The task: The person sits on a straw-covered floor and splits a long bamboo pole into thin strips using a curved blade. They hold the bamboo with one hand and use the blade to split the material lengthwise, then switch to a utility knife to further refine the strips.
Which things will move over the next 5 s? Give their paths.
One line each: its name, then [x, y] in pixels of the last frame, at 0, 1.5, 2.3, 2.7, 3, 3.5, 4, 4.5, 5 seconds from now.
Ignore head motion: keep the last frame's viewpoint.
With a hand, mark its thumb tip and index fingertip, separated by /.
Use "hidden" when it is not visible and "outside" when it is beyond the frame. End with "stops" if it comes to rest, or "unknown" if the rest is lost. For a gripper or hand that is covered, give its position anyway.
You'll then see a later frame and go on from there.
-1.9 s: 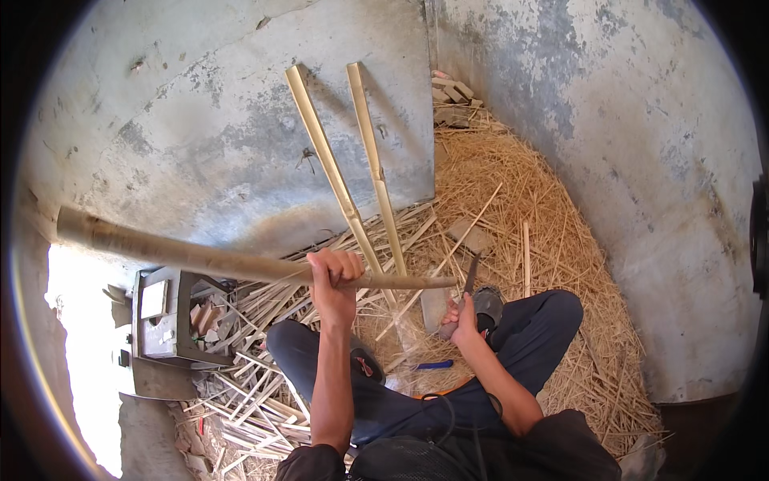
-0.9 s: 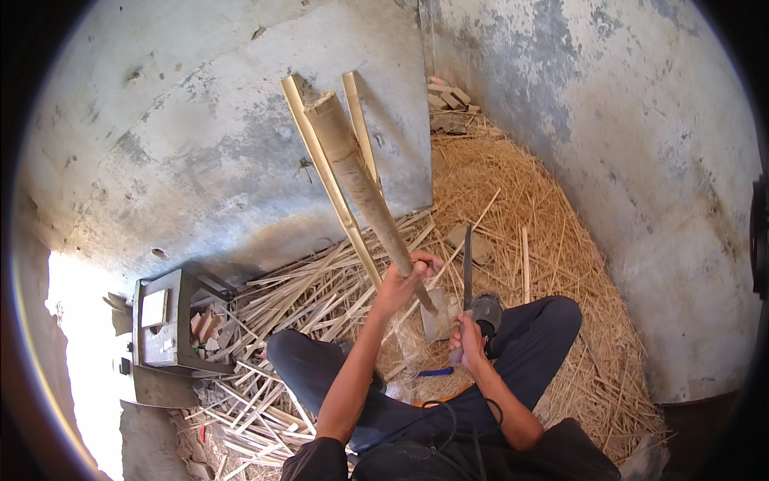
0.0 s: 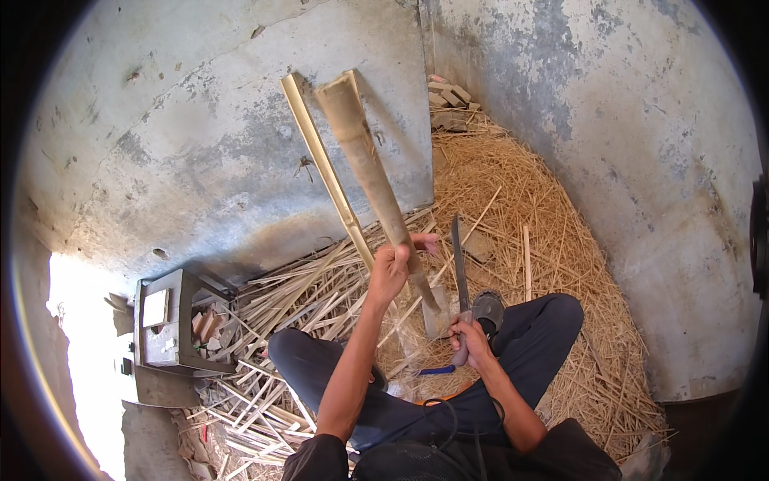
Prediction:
long split bamboo pole: [383, 202] [329, 237] [387, 209] [390, 204] [401, 210] [393, 214] [382, 210] [328, 243] [290, 317]
long machete blade: [461, 279] [440, 280] [460, 270] [443, 303] [471, 254] [459, 262] [439, 291] [430, 295] [424, 280]
left hand: [410, 246]/[429, 234] [383, 250]/[386, 282] [425, 233]/[420, 267] [430, 234]/[426, 266] [435, 241]/[424, 272] [432, 244]/[421, 274] [427, 242]/[416, 275] [393, 258]/[386, 291] [197, 310]/[235, 338]
right hand: [455, 326]/[453, 323] [434, 331]/[436, 336] [442, 322]/[445, 328] [436, 340]/[440, 345] [445, 312]/[448, 318] [443, 318]/[447, 321] [434, 333]/[438, 336] [430, 335]/[433, 341] [443, 325]/[445, 320]

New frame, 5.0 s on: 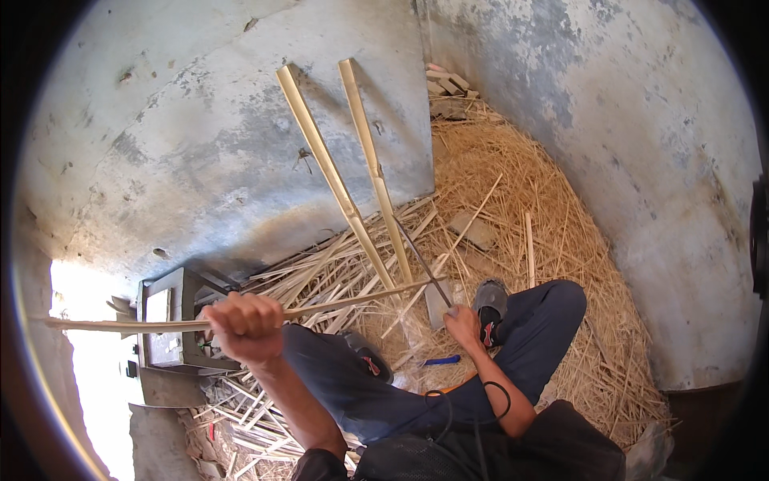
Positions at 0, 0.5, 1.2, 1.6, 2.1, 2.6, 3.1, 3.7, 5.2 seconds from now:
long split bamboo pole: [294, 313] [288, 339] [277, 342] [308, 307] [324, 239] [356, 214] [348, 218] [353, 217] [385, 198]
long machete blade: [428, 271] [434, 265] [446, 281] [467, 254] [445, 285] [451, 262] [453, 249] [455, 251] [445, 287]
left hand: [199, 309]/[238, 336] [172, 365]/[220, 379] [148, 366]/[197, 385] [235, 294]/[264, 323] [378, 246]/[378, 275] [409, 234]/[408, 267] [401, 235]/[399, 269] [407, 235]/[403, 270] [429, 230]/[428, 262]
right hand: [448, 316]/[450, 310] [449, 307]/[454, 304] [455, 313]/[459, 312] [456, 298]/[460, 302] [439, 332]/[445, 332] [440, 315]/[446, 318] [441, 306]/[444, 310] [441, 308]/[443, 312] [441, 327]/[445, 331]

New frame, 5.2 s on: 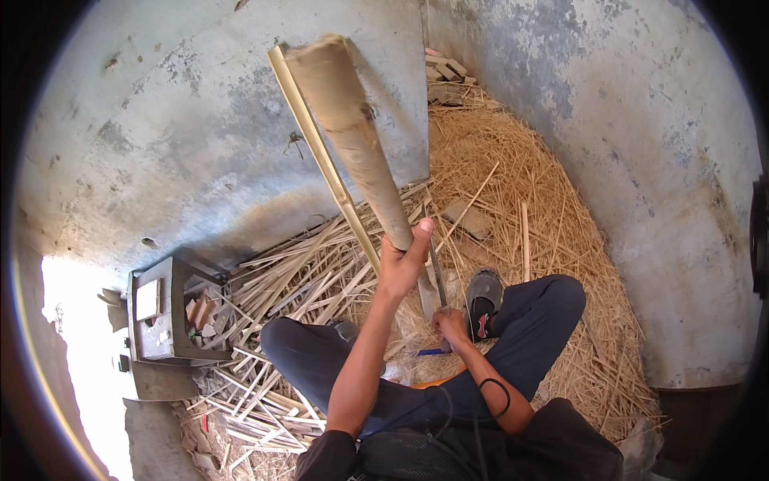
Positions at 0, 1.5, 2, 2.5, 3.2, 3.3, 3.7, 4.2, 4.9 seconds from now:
long split bamboo pole: [379, 186] [309, 241] [284, 322] [245, 352] [266, 357] [265, 359] [295, 330] [346, 328] [343, 325]
long machete blade: [439, 277] [423, 300] [424, 280] [406, 251] [405, 252] [424, 246] [479, 226] [565, 204] [564, 208]
left hand: [425, 221]/[423, 254] [371, 249]/[372, 282] [195, 326]/[238, 350] [124, 393]/[166, 409] [131, 426]/[172, 432] [131, 435]/[167, 437] [133, 410]/[159, 424] [169, 360]/[192, 380] [169, 351]/[186, 368]
right hand: [434, 318]/[438, 322] [423, 321]/[425, 324] [429, 304]/[432, 297] [437, 300]/[441, 290] [436, 292]/[438, 284] [446, 286]/[448, 281] [471, 256]/[459, 264] [537, 238]/[513, 213] [535, 239]/[523, 228]

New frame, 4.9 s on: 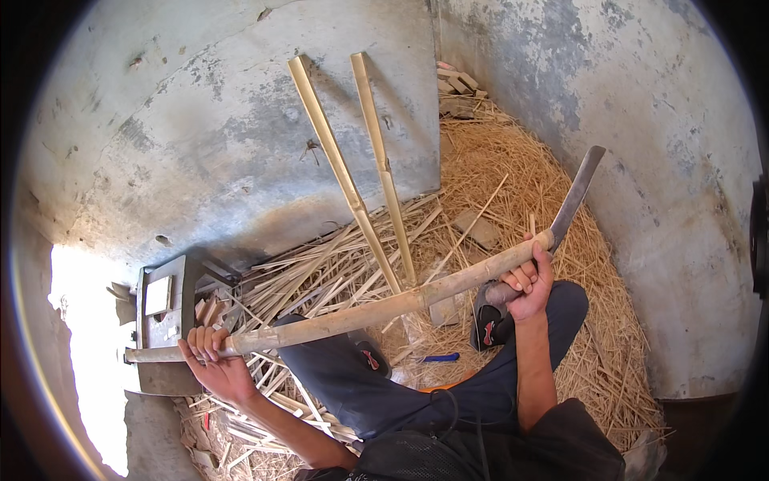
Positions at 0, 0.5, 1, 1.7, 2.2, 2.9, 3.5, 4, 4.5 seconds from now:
long split bamboo pole: [354, 317] [355, 320] [329, 314] [294, 284] [331, 237] [348, 224] [320, 244] [356, 218] [382, 211]
long machete blade: [567, 214] [578, 218] [528, 218] [477, 232] [438, 277] [434, 281] [439, 262] [454, 273] [446, 267]
left hand: [180, 338]/[196, 355] [178, 341]/[193, 350] [178, 338]/[208, 347] [307, 270]/[330, 288] [389, 245]/[395, 268] [403, 242]/[409, 270] [374, 245]/[381, 273] [412, 234]/[413, 264] [433, 238]/[429, 268]
right hand: [540, 245]/[528, 233] [553, 247]/[542, 236] [512, 244]/[502, 251] [476, 275]/[484, 287] [439, 318]/[442, 322] [435, 320]/[435, 323] [436, 312]/[438, 315] [444, 313]/[446, 318] [441, 315]/[446, 320]

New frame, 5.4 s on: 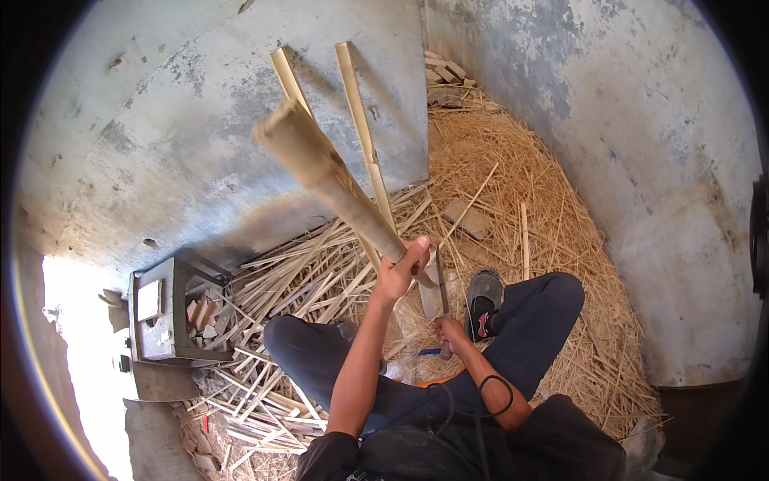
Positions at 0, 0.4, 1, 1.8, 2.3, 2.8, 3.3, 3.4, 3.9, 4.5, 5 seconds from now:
long split bamboo pole: [356, 209] [375, 213] [346, 221] [369, 206] [359, 215] [354, 206] [339, 210] [338, 213] [298, 277] [284, 322] [338, 309]
long machete blade: [441, 283] [437, 278] [450, 274] [448, 269] [457, 235] [440, 243] [423, 261] [418, 245] [416, 257] [463, 230] [554, 205]
left hand: [423, 236]/[415, 269] [430, 245]/[417, 277] [420, 242]/[410, 275] [428, 240]/[414, 272] [416, 232]/[415, 263] [410, 226]/[411, 257] [400, 227]/[401, 257] [401, 230]/[401, 260] [375, 269]/[375, 298] [166, 356]/[207, 374] [175, 340]/[204, 362]
right hand: [435, 319]/[436, 322] [433, 309]/[438, 314] [439, 311]/[441, 314] [437, 310]/[438, 312] [439, 296]/[444, 301] [435, 297]/[440, 302] [428, 307]/[432, 311] [425, 303]/[430, 307] [423, 308]/[426, 311] [447, 277]/[445, 284] [495, 240]/[500, 258]

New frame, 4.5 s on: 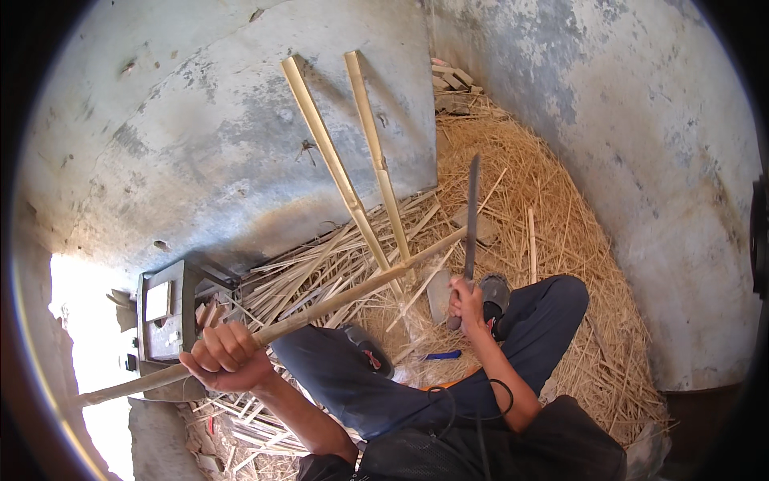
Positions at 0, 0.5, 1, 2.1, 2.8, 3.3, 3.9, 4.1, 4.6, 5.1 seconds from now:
long split bamboo pole: [294, 321] [348, 309] [379, 284] [553, 194] [475, 164] [387, 186] [413, 183] [406, 182] [422, 177] [383, 206]
long machete blade: [471, 234] [559, 209] [588, 206] [683, 156] [596, 88] [574, 170] [470, 260] [471, 269] [474, 296] [449, 298]
left hand: [176, 351]/[216, 370] [185, 337]/[214, 360] [220, 302]/[233, 299] [455, 344]/[468, 333] [471, 226]/[480, 216] [430, 229]/[442, 226] [443, 235]/[448, 221] [438, 232]/[441, 227] [450, 230]/[448, 223] [443, 241]/[429, 255]
right hand: [455, 281]/[453, 288] [501, 243]/[506, 262] [527, 232]/[526, 233] [637, 138]/[627, 152] [492, 134]/[487, 129] [541, 199]/[527, 214] [464, 292]/[463, 307] [462, 295]/[462, 307] [450, 319]/[451, 324] [437, 325]/[439, 331]

